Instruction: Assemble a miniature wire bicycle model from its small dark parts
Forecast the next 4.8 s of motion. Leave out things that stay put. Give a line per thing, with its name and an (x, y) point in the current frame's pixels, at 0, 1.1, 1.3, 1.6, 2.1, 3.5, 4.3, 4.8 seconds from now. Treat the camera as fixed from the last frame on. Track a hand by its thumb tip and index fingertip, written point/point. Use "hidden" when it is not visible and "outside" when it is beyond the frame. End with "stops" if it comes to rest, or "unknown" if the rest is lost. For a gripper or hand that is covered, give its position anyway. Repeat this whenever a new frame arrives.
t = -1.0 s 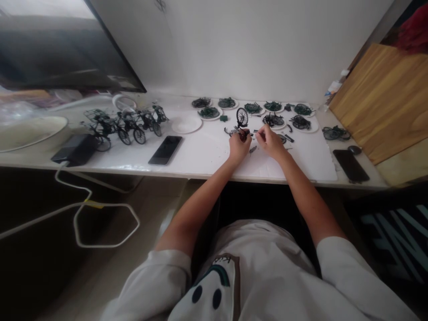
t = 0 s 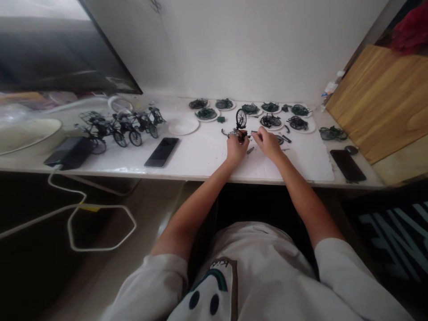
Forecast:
small dark screwdriver: (259, 136) (263, 135) (271, 131) (266, 129) (262, 136) (261, 137) (266, 132) (260, 144)
left hand: (247, 137)/(247, 134) (249, 136)/(248, 134) (251, 134)/(247, 131) (252, 130)/(246, 129) (252, 130)/(248, 129) (253, 133)/(250, 129) (244, 128)/(242, 128) (242, 128)/(240, 128)
right hand: (251, 133)/(257, 138) (256, 129)/(260, 139) (263, 125)/(261, 133) (259, 127)/(258, 128) (252, 136)/(254, 137) (250, 137)/(252, 136) (257, 130)/(258, 136) (250, 147)/(253, 147)

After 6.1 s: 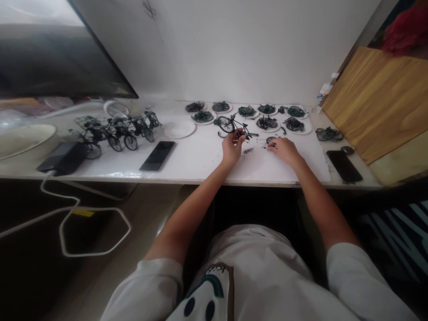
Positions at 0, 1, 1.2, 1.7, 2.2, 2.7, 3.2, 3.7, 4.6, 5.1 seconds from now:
partly assembled miniature bicycle: (234, 129) (256, 137) (256, 136) (252, 134) (218, 120) (210, 121) (212, 121) (216, 122) (245, 134) (244, 134)
small dark screwdriver: (274, 145) (270, 137) (269, 136) (271, 138) (290, 135) (284, 138) (282, 141) (282, 143) (266, 148) (265, 149)
left hand: (247, 134)/(242, 130) (265, 147)/(261, 144) (264, 146)/(261, 143) (259, 142)/(256, 141) (229, 123)/(227, 122) (219, 122)/(217, 123) (222, 124)/(220, 124) (228, 124)/(226, 123) (253, 138)/(252, 136) (252, 137)/(251, 136)
right hand: (268, 149)/(268, 148) (261, 136)/(259, 138) (261, 137)/(259, 137) (260, 137)/(260, 136) (281, 132)/(282, 135) (278, 139)/(278, 140) (278, 141)/(278, 146) (275, 146)/(277, 147) (257, 146)/(257, 147) (257, 147)/(256, 147)

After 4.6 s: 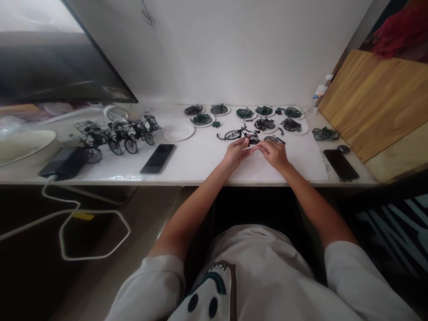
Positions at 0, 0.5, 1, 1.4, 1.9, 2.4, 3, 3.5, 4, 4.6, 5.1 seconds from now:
left hand: (251, 139)/(251, 137) (250, 138)/(249, 137) (250, 138)/(249, 137) (252, 139)/(250, 138) (252, 139)/(250, 138) (256, 143)/(253, 141) (259, 147)/(255, 145) (258, 145)/(255, 144) (256, 144)/(254, 143) (253, 141)/(251, 142) (252, 142)/(250, 139)
right hand: (256, 147)/(256, 147) (255, 148)/(254, 148) (258, 149)/(253, 148) (258, 149)/(253, 149) (257, 149)/(255, 148) (258, 146)/(256, 144) (257, 148)/(255, 145) (258, 148)/(253, 147) (257, 148)/(254, 145) (263, 141)/(258, 137) (261, 142)/(258, 143)

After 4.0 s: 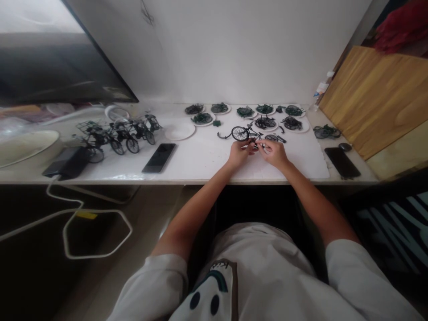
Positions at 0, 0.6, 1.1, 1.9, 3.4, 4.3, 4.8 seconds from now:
left hand: (257, 142)/(255, 141) (254, 140)/(252, 140) (252, 140)/(251, 137) (253, 141)/(250, 137) (253, 143)/(252, 137) (249, 144)/(250, 138) (249, 144)/(251, 138)
right hand: (258, 146)/(255, 143) (264, 139)/(259, 135) (262, 140)/(259, 142) (262, 141)/(258, 143) (259, 143)/(260, 142) stops

